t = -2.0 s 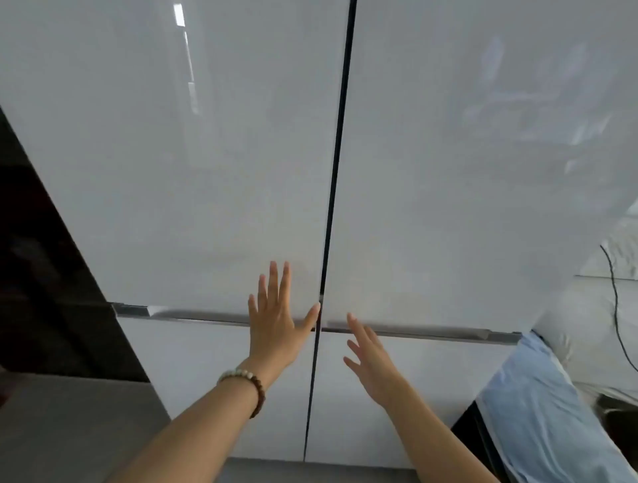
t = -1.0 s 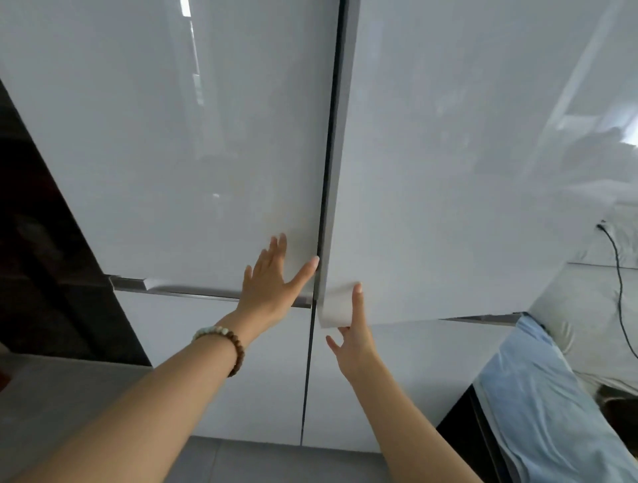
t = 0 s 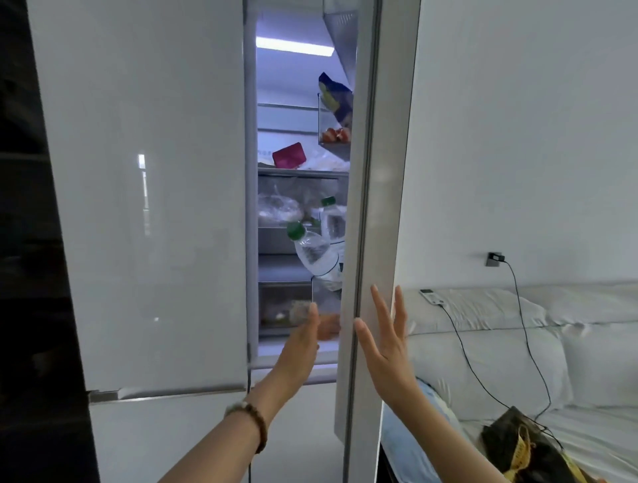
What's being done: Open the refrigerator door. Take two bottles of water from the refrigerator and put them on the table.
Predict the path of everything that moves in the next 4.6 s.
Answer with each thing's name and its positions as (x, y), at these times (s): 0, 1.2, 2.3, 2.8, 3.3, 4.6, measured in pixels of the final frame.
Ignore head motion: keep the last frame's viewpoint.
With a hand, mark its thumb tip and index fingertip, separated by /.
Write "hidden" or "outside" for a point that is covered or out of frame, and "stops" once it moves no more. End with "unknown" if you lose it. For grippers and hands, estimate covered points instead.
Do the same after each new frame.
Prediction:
right upper refrigerator door: (377, 199) (467, 203) (380, 343) (380, 343) (380, 343) hidden
left upper refrigerator door: (150, 194) (150, 194) (150, 194) (175, 281) (174, 279) outside
left hand: (313, 302)/(345, 308) (465, 293)/(450, 284) (191, 367)/(175, 350) (211, 356)/(186, 339) (209, 353)/(181, 340) outside
right hand: (353, 323)/(370, 283) (510, 323)/(502, 287) (233, 361)/(251, 362) (228, 345)/(240, 352) (232, 367)/(242, 369) (40, 273)/(37, 259)

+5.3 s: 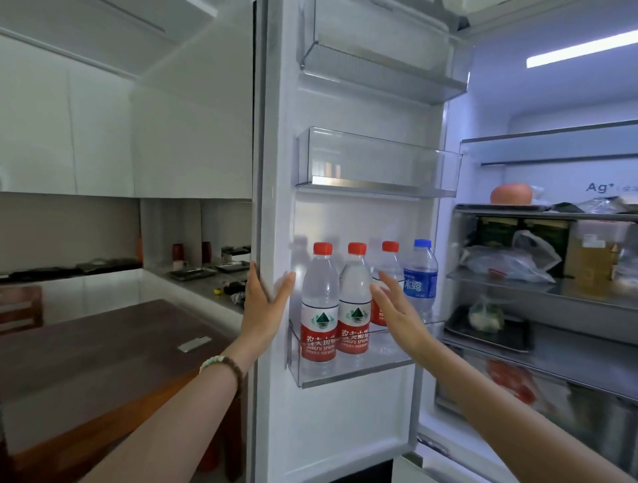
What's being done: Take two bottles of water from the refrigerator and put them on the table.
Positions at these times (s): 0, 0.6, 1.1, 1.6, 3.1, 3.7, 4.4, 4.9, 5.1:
left upper refrigerator door: (354, 224) (374, 214) stops
red-capped water bottle: (320, 311) (320, 311) (323, 308) (299, 240) (8, 321) (34, 353) (41, 363) (41, 363) (47, 364)
red-capped water bottle: (354, 305) (354, 305) (359, 302) (365, 241) (63, 320) (76, 349) (68, 362) stops
left hand: (292, 272)/(253, 260) (333, 254)/(317, 247) (333, 248)/(329, 253) (293, 138)/(290, 159) (16, 290)/(17, 290) (41, 330)/(42, 330) (47, 343)/(47, 342) (48, 342)/(43, 343) (50, 333)/(41, 333)
right hand: (374, 283)/(377, 268) (347, 247)/(338, 250) (355, 243)/(341, 249) (357, 152)/(341, 173) (46, 292)/(50, 290) (63, 327)/(68, 326) (59, 340)/(58, 341) (61, 343)/(57, 340) (70, 335)/(71, 331)

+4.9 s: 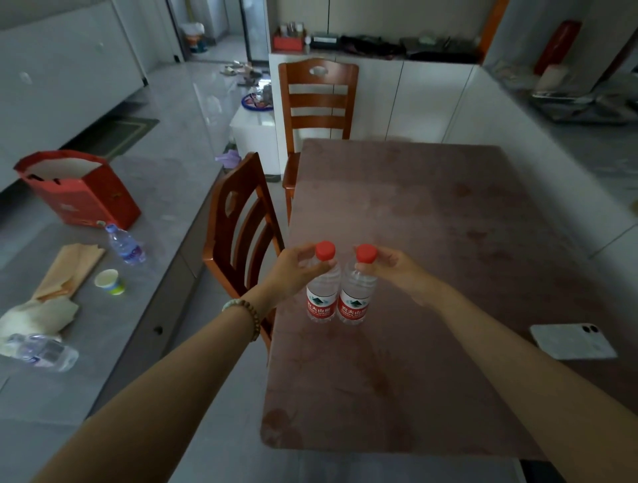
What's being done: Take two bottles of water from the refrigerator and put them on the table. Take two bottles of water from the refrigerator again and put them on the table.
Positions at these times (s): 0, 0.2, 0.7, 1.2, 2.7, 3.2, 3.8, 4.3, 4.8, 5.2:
red-capped water bottle: (357, 287) (357, 272) stops
left hand: (336, 263)/(331, 247) (343, 252)/(332, 229) (473, 291)/(471, 245) unknown
right hand: (355, 269)/(352, 251) (374, 262)/(377, 238) (613, 371)/outside unknown

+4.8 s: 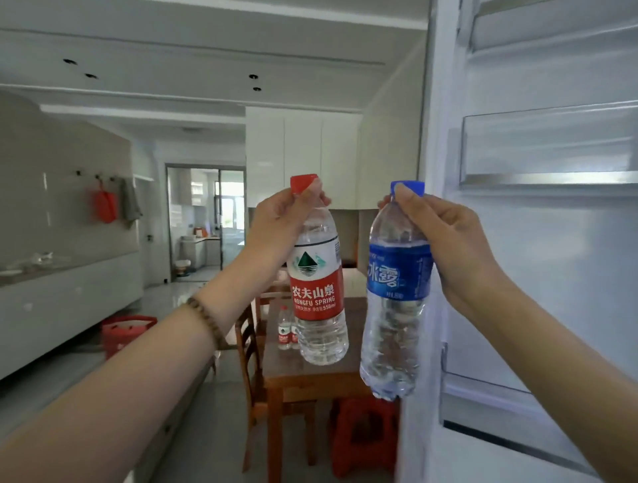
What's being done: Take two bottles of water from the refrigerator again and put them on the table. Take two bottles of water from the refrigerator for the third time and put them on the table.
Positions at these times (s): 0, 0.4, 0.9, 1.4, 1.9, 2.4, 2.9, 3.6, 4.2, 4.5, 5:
red-capped water bottle: (316, 274) (204, 291) (235, 298) (266, 308) (280, 323) (284, 335) (284, 339) (286, 333) stops
blue-capped water bottle: (397, 289) (264, 295) (269, 295) (291, 307) (300, 324) (299, 335) (299, 339) (300, 331) stops
left hand: (317, 182)/(327, 200) (202, 225)/(214, 235) (239, 260)/(241, 262) (268, 281)/(269, 279) (281, 301)/(280, 300) (288, 313)/(286, 311) (289, 315)/(286, 314) (318, 299)/(319, 293) (337, 316)/(356, 308) (327, 343)/(358, 333) outside
right hand: (397, 191)/(385, 203) (251, 229)/(253, 231) (258, 258)/(259, 255) (281, 280)/(286, 279) (292, 300)/(297, 299) (293, 311)/(300, 311) (293, 314)/(299, 313) (333, 311)/(346, 307) (332, 326)/(355, 315) (321, 370)/(349, 356) unknown

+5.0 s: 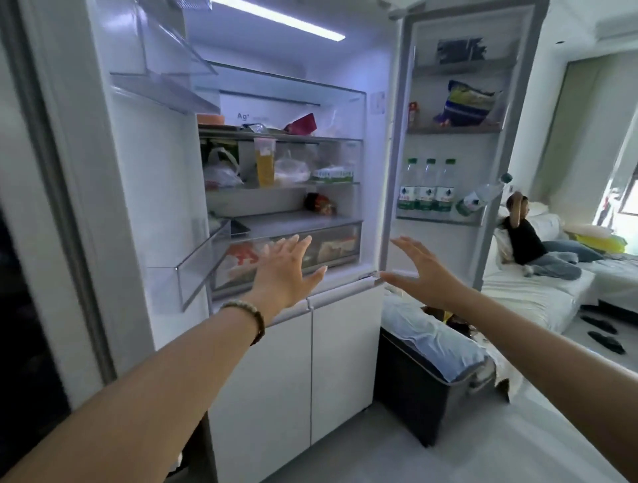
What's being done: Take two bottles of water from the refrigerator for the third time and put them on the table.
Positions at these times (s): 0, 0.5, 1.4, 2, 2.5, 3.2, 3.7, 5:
green-capped water bottle: (446, 187) (446, 187) (446, 187) (447, 188) (448, 182) (404, 181) (349, 267) hidden
green-capped water bottle: (481, 196) (481, 196) (481, 196) (467, 189) (466, 186) (420, 178) (354, 237) hidden
left hand: (324, 265)/(308, 234) (380, 208)/(368, 193) (467, 170)/(453, 155) (458, 164)/(456, 158) (456, 155)/(455, 152) (410, 143)/(409, 143) (345, 147)/(337, 152) unknown
right hand: (380, 273)/(389, 237) (410, 218)/(421, 198) (480, 181)/(488, 166) (470, 163)/(469, 154) (466, 157)/(464, 158) (422, 143)/(412, 149) (339, 159)/(332, 170) unknown

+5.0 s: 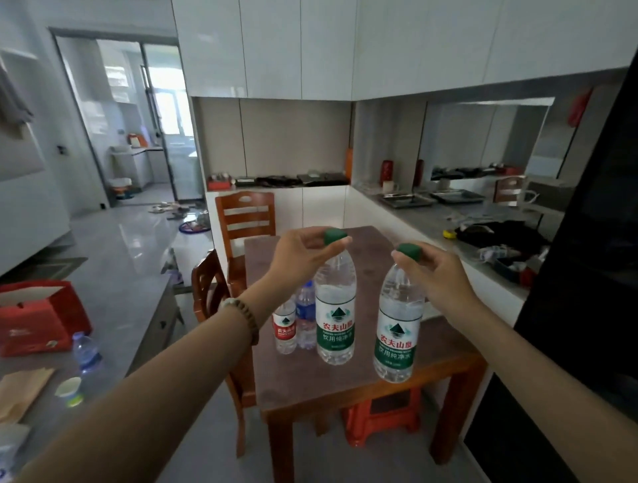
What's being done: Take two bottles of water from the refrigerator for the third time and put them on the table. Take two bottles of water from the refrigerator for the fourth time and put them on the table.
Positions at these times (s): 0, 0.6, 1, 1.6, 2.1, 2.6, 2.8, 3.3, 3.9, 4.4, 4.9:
green-capped water bottle: (336, 301) (339, 263) (333, 280) (328, 287) (325, 287) (325, 291) (325, 291) hidden hidden hidden hidden
green-capped water bottle: (400, 317) (374, 268) (356, 273) (347, 284) (343, 285) (342, 288) (342, 288) hidden hidden hidden hidden
left hand: (348, 242)/(346, 233) (345, 241)/(342, 235) (338, 261)/(334, 257) (333, 271)/(328, 265) (327, 274)/(323, 267) (343, 252)/(337, 252) (384, 236)/(378, 231) (556, 256)/(559, 233) unknown
right hand: (394, 253)/(392, 247) (368, 244)/(370, 237) (351, 257)/(352, 250) (341, 269)/(341, 263) (337, 272)/(338, 264) (357, 262)/(361, 255) (409, 251)/(419, 239) (605, 273)/outside unknown

